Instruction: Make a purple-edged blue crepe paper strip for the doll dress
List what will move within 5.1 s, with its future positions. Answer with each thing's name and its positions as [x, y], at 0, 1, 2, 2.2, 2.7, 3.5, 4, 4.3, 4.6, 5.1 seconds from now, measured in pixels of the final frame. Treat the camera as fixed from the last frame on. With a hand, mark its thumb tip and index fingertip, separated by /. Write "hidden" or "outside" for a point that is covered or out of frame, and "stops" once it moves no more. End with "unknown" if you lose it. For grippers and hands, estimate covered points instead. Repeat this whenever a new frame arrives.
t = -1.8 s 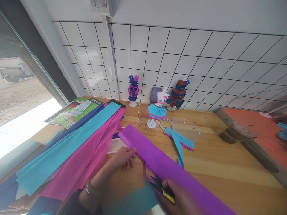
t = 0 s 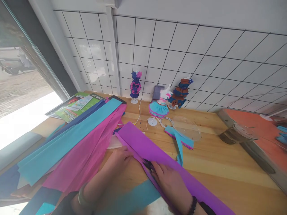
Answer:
wide purple crepe paper sheet: [166, 161] [163, 159] [164, 159] [164, 159] [163, 159] stops
narrow purple crepe paper strip: [151, 179] [145, 178] stops
black and yellow thread snips: [150, 167] [143, 162] [141, 158] [141, 158] [140, 159] [141, 159] [138, 156] stops
left hand: [129, 156]/[135, 158] [128, 157]/[134, 159] [131, 158]/[139, 161] [132, 158]/[139, 160] [131, 159]/[138, 161] [128, 155]/[133, 158] [128, 156]/[134, 158] [127, 155]/[133, 159] [127, 155]/[132, 159] [124, 153]/[128, 154]
right hand: [154, 172]/[151, 164] [147, 169]/[145, 160] [147, 167]/[143, 159] [148, 168]/[143, 159] [150, 169]/[143, 159] [148, 168]/[143, 159] [147, 164]/[141, 156] [144, 164]/[139, 155] stops

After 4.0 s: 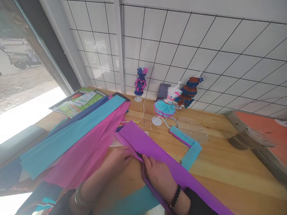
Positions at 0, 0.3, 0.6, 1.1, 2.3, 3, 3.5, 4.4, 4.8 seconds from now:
wide purple crepe paper sheet: [168, 159] [167, 159] [167, 159] [167, 159] [167, 160] [166, 160] [169, 161] [175, 165] [175, 165]
narrow purple crepe paper strip: [147, 182] [146, 181] [146, 180] [146, 180] [145, 179] [144, 177] [148, 178] [160, 182] [158, 184]
black and yellow thread snips: [141, 156] [139, 155] [138, 155] [139, 156] [135, 152] [135, 152] [140, 154] [150, 160] [149, 162]
left hand: [130, 155]/[137, 158] [130, 155]/[135, 159] [130, 155]/[135, 159] [126, 152]/[131, 153] [126, 151]/[132, 154] [122, 148]/[126, 145] [123, 147]/[126, 151] [131, 151]/[136, 154] [129, 153]/[136, 155]
right hand: [150, 165]/[144, 156] [147, 164]/[142, 155] [147, 165]/[141, 155] [147, 166]/[141, 156] [143, 160]/[138, 151] [143, 160]/[138, 151] [146, 161]/[143, 153] [152, 167]/[149, 158] [153, 169]/[150, 160]

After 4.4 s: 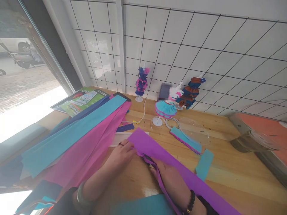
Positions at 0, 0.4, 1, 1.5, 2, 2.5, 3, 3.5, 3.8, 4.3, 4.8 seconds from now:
narrow purple crepe paper strip: [161, 184] [158, 185] [159, 185] [161, 191] hidden hidden hidden [159, 194] stops
black and yellow thread snips: [150, 161] [149, 163] [165, 173] [157, 170] [143, 168] [142, 171] [149, 168] [152, 170] stops
left hand: [131, 152]/[136, 154] [129, 154]/[136, 156] [129, 155]/[136, 157] [131, 159]/[137, 160] [125, 142]/[124, 144] [128, 142]/[125, 142] [130, 148]/[129, 137] [130, 150]/[130, 138] [129, 151]/[129, 139] [127, 150]/[128, 145] [127, 165]/[135, 164]
right hand: [153, 168]/[150, 159] [154, 170]/[151, 161] [172, 182]/[167, 172] [157, 178]/[155, 161] [149, 170]/[146, 166] [149, 171]/[149, 175] [148, 175]/[148, 166] [156, 174]/[152, 166] [154, 175]/[151, 167] [154, 174]/[151, 166] [155, 176]/[152, 168]

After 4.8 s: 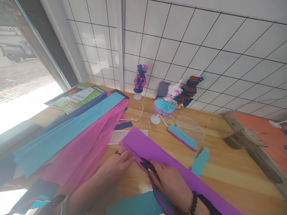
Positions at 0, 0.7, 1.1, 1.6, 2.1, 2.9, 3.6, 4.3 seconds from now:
narrow purple crepe paper strip: [155, 190] [156, 197] [157, 197] [157, 196] [157, 197] [157, 196] [156, 195] [155, 194]
black and yellow thread snips: [148, 166] [143, 161] [142, 160] [141, 160] [141, 160] [138, 158] [138, 157] [135, 154]
right hand: [153, 172]/[150, 165] [148, 169]/[147, 162] [148, 168]/[146, 160] [150, 168]/[144, 159] [151, 170]/[143, 160] [146, 165]/[141, 156] [147, 165]/[141, 157] [144, 163]/[139, 154]

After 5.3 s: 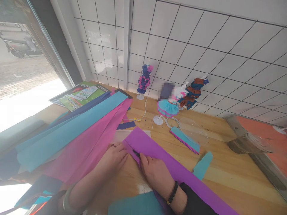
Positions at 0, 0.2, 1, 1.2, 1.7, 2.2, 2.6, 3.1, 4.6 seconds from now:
narrow purple crepe paper strip: [157, 195] [155, 193] [150, 189] [149, 188] [145, 185] [141, 181] stops
black and yellow thread snips: [137, 154] [137, 153] [134, 152] [133, 151] [133, 149] [132, 150] [132, 149] [131, 148] [131, 148]
left hand: [126, 153]/[127, 158] [127, 154]/[127, 160] [123, 151]/[128, 153] [123, 151]/[128, 153] [123, 151]/[128, 153] [122, 151]/[127, 153] [122, 151]/[128, 152] [118, 148]/[123, 144] [121, 142]/[122, 133]
right hand: [146, 164]/[141, 155] [146, 163]/[140, 154] [143, 161]/[137, 152] [142, 160]/[137, 152] [141, 159]/[136, 150] [140, 160]/[135, 151] [141, 159]/[136, 151] [138, 156]/[135, 150] [139, 156]/[135, 150]

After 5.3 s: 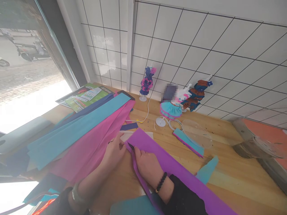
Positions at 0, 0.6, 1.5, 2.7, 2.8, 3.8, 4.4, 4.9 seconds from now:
wide purple crepe paper sheet: [173, 168] [173, 168] [172, 167] [173, 167] [174, 166] [186, 174] [210, 183] [107, 67]
narrow purple crepe paper strip: [142, 182] [142, 182] [141, 181] [141, 181] [141, 180] [156, 185] [151, 176] [144, 173]
black and yellow thread snips: [132, 148] [132, 148] [130, 146] [134, 143] [142, 141] [204, 173] [281, 197] [171, 60]
left hand: [124, 145]/[125, 135] [123, 145]/[124, 134] [123, 145]/[124, 134] [123, 144]/[123, 133] [122, 143]/[122, 132] [125, 138]/[120, 130] [126, 139]/[124, 133] [125, 145]/[128, 142]
right hand: [140, 157]/[136, 150] [140, 157]/[136, 151] [137, 154]/[133, 147] [136, 149]/[137, 145] [143, 147]/[142, 140] [206, 177]/[202, 176] [257, 187]/[250, 189] [155, 53]/[144, 66]

